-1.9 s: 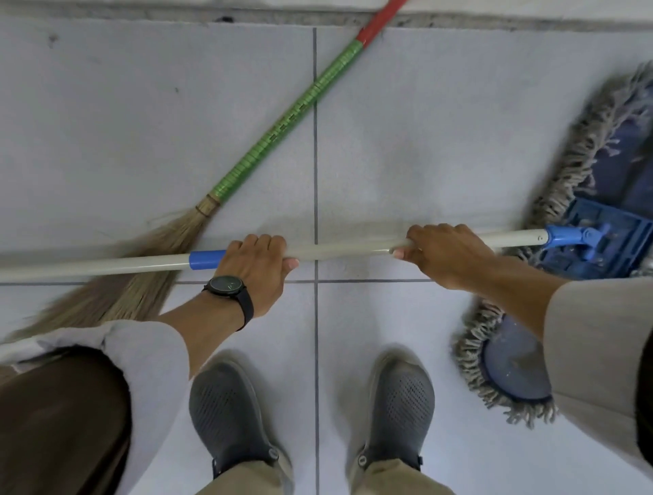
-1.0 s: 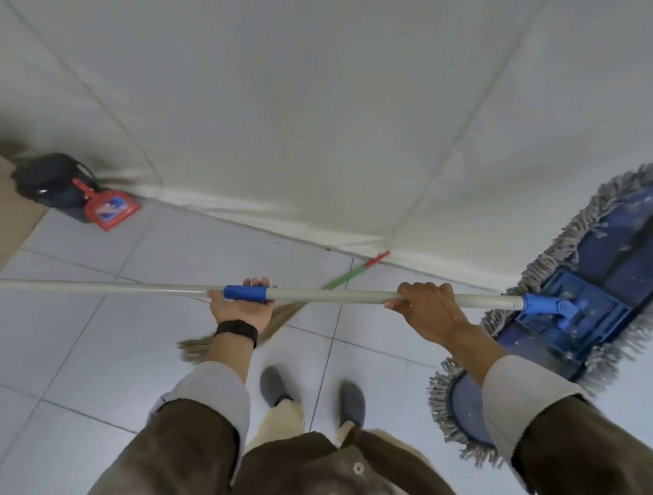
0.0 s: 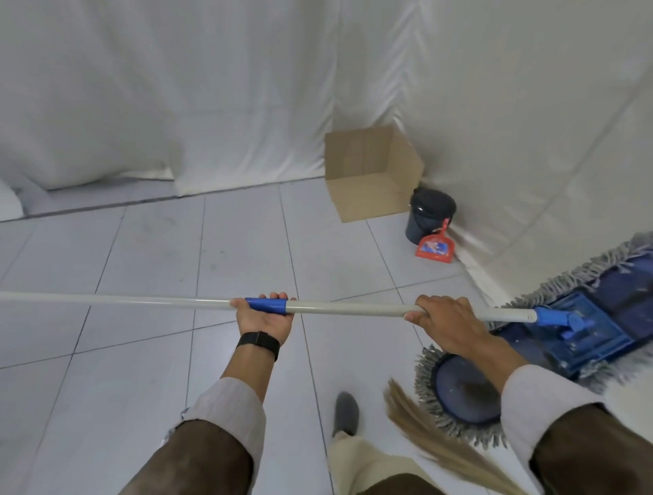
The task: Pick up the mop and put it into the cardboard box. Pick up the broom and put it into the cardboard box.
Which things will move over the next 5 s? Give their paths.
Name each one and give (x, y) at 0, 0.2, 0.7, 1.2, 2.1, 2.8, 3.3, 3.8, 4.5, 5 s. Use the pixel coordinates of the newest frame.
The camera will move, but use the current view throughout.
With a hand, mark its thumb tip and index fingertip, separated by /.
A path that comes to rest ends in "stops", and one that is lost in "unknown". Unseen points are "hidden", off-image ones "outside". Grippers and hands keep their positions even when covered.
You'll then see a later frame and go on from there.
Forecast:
blue flat mop with white handle: (347, 308) (324, 254) (291, 149) (288, 37) (358, 48) (368, 80) (366, 86) (367, 87) (361, 167) (361, 167)
left hand: (237, 294)/(265, 297) (227, 246)/(250, 246) (215, 140)/(231, 141) (232, 6)/(246, 13) outside/(359, 1) (373, 10)/(370, 13) (372, 16)/(368, 27) (359, 9)/(353, 21) (344, 106)/(354, 94) (386, 217)/(402, 207)
right hand: (409, 311)/(425, 320) (369, 251)/(381, 258) (318, 140)/(328, 146) (315, 48)/(320, 56) (361, 57)/(355, 68) (366, 64)/(366, 74) (359, 67)/(364, 79) (361, 58)/(370, 71) (349, 115)/(372, 122) (393, 236)/(429, 248)

